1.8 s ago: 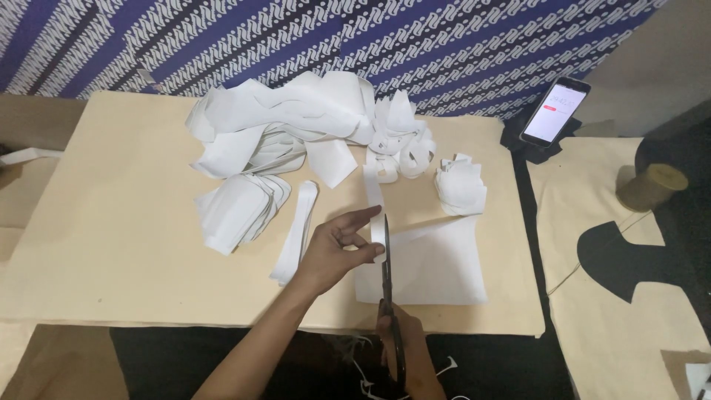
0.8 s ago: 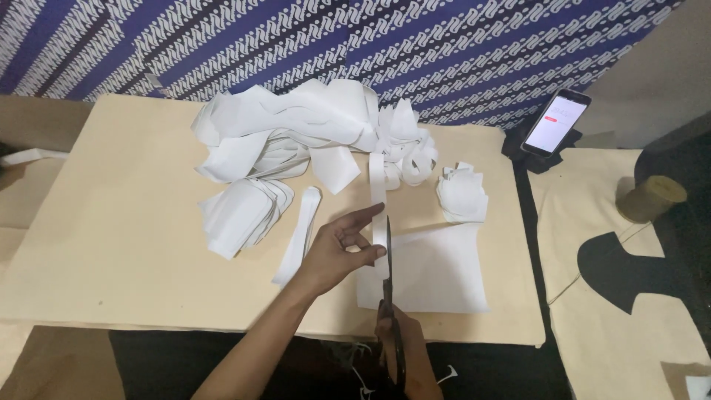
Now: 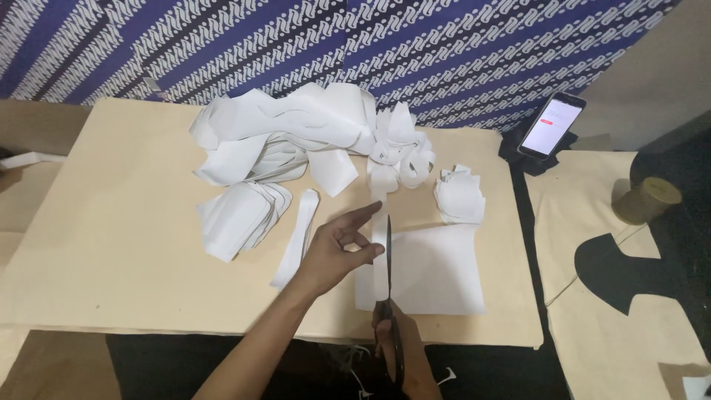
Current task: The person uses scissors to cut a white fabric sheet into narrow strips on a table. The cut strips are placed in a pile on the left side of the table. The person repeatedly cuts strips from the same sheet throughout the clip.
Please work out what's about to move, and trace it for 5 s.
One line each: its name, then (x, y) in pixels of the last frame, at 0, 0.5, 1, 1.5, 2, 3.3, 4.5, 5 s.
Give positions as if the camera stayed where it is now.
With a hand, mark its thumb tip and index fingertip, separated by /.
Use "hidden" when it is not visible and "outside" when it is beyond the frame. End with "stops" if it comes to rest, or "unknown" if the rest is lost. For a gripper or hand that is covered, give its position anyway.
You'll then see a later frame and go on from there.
narrow white fabric strip: (380, 239) (379, 241) (379, 255) (379, 255) (381, 271) (371, 286) (376, 236) (367, 245)
left hand: (380, 249)/(380, 206) (381, 251)/(380, 205) (383, 248)/(379, 205) (382, 248)/(379, 204) (384, 256)/(380, 212) (380, 251)/(379, 221) (375, 234)/(373, 246) (377, 250)/(375, 257)
right hand: (383, 309)/(372, 325) (380, 314)/(373, 329) (375, 323)/(380, 321) (382, 326)/(374, 324) (373, 310)/(369, 308) (385, 301)/(374, 315) (380, 309)/(373, 321) (395, 312)/(368, 329)

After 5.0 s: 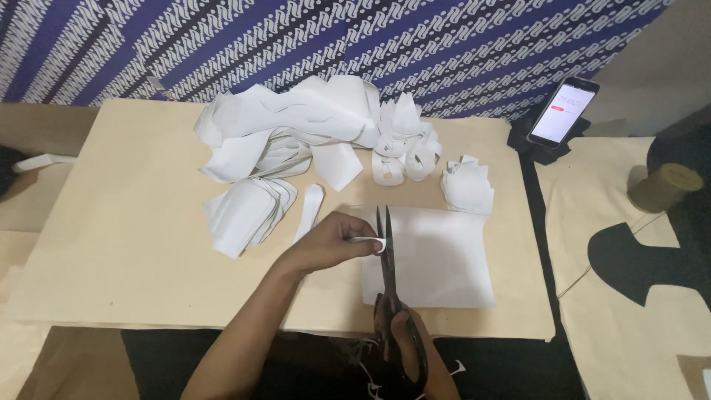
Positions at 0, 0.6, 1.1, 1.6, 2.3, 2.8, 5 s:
large black scissors: (391, 289) (431, 293) (441, 281) (449, 298) (449, 300) (497, 349) (531, 342)
narrow white fabric strip: (372, 241) (379, 279) (295, 253) (311, 241) (317, 243) stops
white fabric sheet: (428, 258) (428, 258) (428, 258) (428, 258) (428, 258) (443, 276) (473, 266)
left hand: (383, 246)/(381, 252) (377, 267)/(384, 282) (303, 227)/(302, 233) (310, 223)/(302, 224) (358, 219)/(356, 208) (417, 239)/(404, 241) (436, 231)/(440, 225)
right hand: (403, 308)/(376, 325) (413, 329)/(416, 326) (394, 294)/(411, 298) (406, 307)/(420, 312) (430, 324)/(438, 316) (468, 367)/(474, 348) (497, 335)/(490, 317)

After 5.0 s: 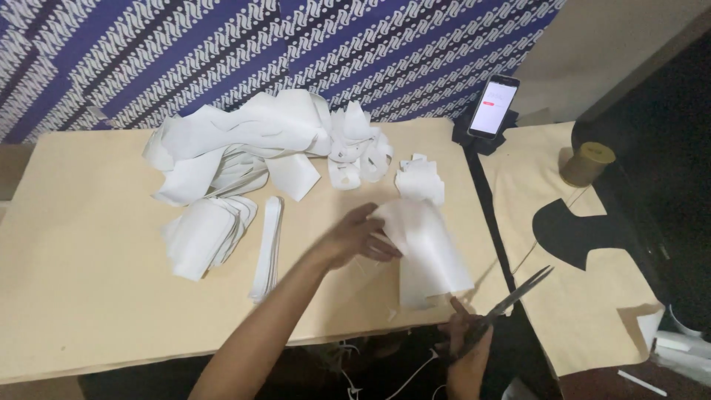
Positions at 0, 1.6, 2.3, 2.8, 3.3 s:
large black scissors: (490, 317) (427, 310) (360, 339) (354, 330) (353, 324)
white fabric sheet: (425, 251) (396, 218) (380, 225) stops
left hand: (388, 224)/(392, 218) (357, 230)/(356, 219) (337, 272)/(333, 245) (337, 276)/(334, 254) (340, 278)/(335, 255)
right hand: (460, 315)/(453, 300) (416, 322)/(410, 310) (360, 348)/(353, 368) (348, 332)/(347, 359) (352, 328)/(347, 355)

